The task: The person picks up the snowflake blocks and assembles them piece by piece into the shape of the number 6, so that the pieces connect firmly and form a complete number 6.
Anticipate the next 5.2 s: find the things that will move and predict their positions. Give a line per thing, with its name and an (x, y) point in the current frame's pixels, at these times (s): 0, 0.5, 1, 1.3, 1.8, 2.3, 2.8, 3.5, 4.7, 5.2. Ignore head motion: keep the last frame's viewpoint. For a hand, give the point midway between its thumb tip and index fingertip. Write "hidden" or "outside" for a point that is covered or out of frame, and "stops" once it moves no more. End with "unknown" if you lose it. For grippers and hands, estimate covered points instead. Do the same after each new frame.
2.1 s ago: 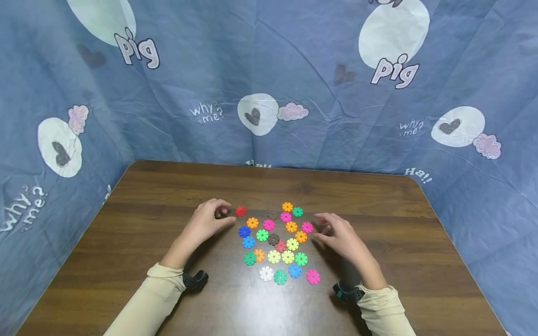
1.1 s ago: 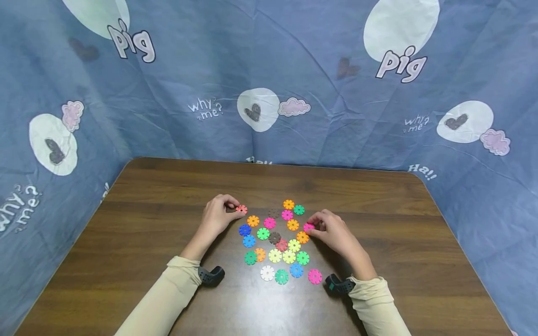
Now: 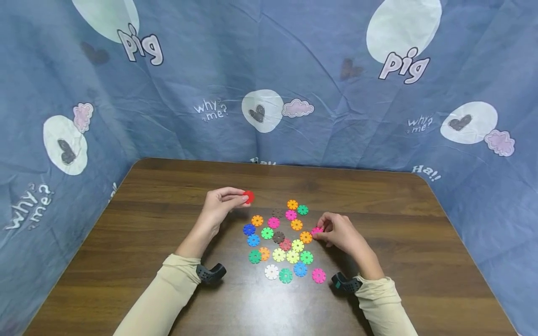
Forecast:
red snowflake block: (248, 198) (261, 203) (272, 213) (272, 212) (274, 214) (274, 216) (272, 211) stops
pink snowflake block: (317, 231) (303, 214) (287, 214) (286, 216) (287, 215) (285, 217) (283, 212) (281, 209) (283, 210) (284, 212)
orange snowflake block: (306, 237) (306, 237) (306, 237) (306, 237) (306, 237) (306, 237) (306, 237) (306, 237) (297, 210) (297, 211)
left hand: (239, 195) (251, 199) (263, 209) (262, 211) (265, 214) (266, 216) (262, 210) stops
right hand: (307, 232) (291, 216) (279, 217) (279, 218) (280, 217) (278, 219) (279, 219) (299, 237) (289, 211) (288, 212)

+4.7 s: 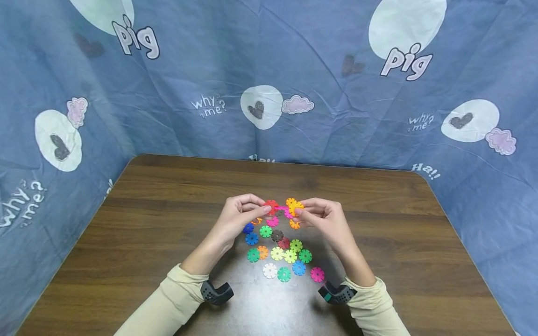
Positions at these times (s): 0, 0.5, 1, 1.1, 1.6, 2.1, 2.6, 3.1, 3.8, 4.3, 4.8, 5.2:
red snowflake block: (271, 207) (271, 208) (270, 206) (270, 206) (271, 207) (271, 208) (270, 210) (270, 213) (273, 208) (272, 203) (268, 197) (265, 193)
pink snowflake block: (282, 208) (283, 210) (282, 208) (282, 208) (282, 210) (282, 210) (280, 213) (280, 215) (277, 217) (275, 212) (273, 206) (270, 201)
orange snowflake block: (296, 208) (296, 209) (296, 208) (296, 208) (295, 211) (294, 211) (293, 214) (291, 216) (284, 223) (280, 221) (278, 214) (276, 211)
left hand: (260, 207) (261, 207) (261, 207) (261, 207) (261, 207) (261, 209) (262, 211) (263, 215) (263, 204) (269, 220) (267, 215) (264, 212)
right hand: (288, 209) (287, 210) (287, 209) (288, 209) (285, 210) (286, 211) (285, 214) (283, 214) (277, 224) (275, 220) (276, 219) (285, 243)

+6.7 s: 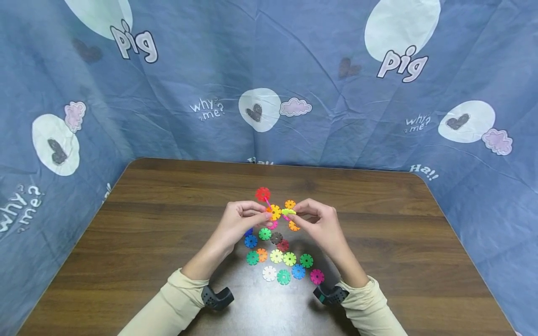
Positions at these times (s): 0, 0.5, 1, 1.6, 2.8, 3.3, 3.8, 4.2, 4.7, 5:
yellow snowflake block: (290, 259) (290, 259) (290, 259) (290, 259) (292, 260) (300, 217) (297, 212) stops
right hand: (283, 214) (278, 217) (277, 220) (276, 218) (282, 259) (289, 217) (287, 211) stops

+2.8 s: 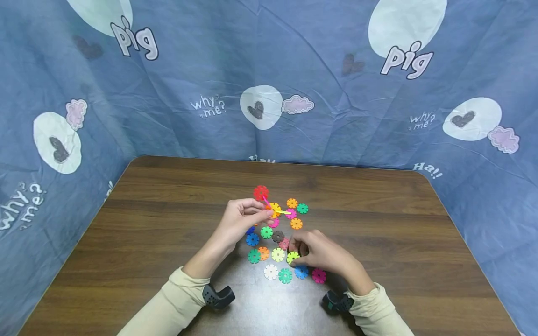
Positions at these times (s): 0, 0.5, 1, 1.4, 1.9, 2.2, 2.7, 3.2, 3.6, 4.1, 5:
red snowflake block: (261, 193) (259, 192) (260, 193) (259, 193) (260, 194) (259, 194) (262, 194) (260, 194) (259, 195) (267, 188) (269, 183)
yellow snowflake block: (293, 259) (302, 215) (299, 211) (298, 210) (298, 211) (296, 212) (296, 215) (294, 213) (294, 214) (288, 220) (282, 219)
left hand: (263, 212) (262, 209) (263, 210) (263, 209) (263, 211) (262, 210) (264, 213) (263, 212) (263, 212) (261, 207) (272, 220)
right hand: (283, 258) (291, 215) (289, 209) (289, 210) (287, 211) (287, 211) (288, 213) (288, 210) (287, 209) (284, 218) (279, 219)

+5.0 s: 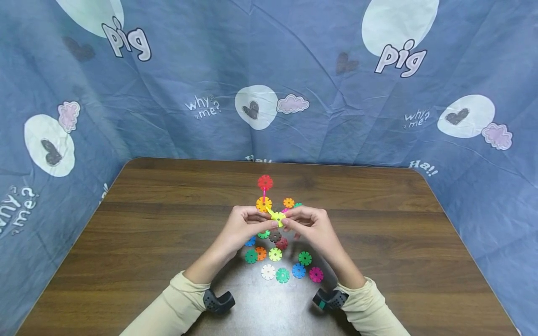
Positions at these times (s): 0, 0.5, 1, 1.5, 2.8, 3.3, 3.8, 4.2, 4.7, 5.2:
orange snowflake block: (264, 204) (258, 199) (258, 198) (257, 198) (262, 198) (262, 199) (260, 196) stops
red snowflake block: (282, 244) (282, 242) (281, 245) (291, 220) (285, 221) (285, 220) (284, 217) stops
yellow snowflake block: (275, 254) (275, 254) (275, 254) (275, 254) (275, 254) (275, 254) (275, 254) (275, 260) (278, 260) (286, 241)
right hand: (275, 219) (272, 239) (273, 245) (282, 219) (278, 222) (277, 222) (274, 223) (267, 256) (268, 260) (279, 237)

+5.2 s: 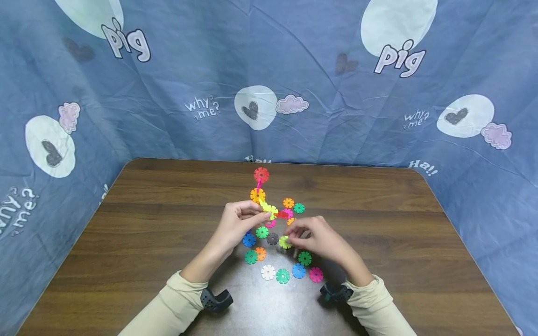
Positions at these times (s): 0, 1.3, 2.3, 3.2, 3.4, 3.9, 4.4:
yellow snowflake block: (285, 242) (294, 217) (291, 218) stops
right hand: (279, 237) (290, 214) (287, 216) stops

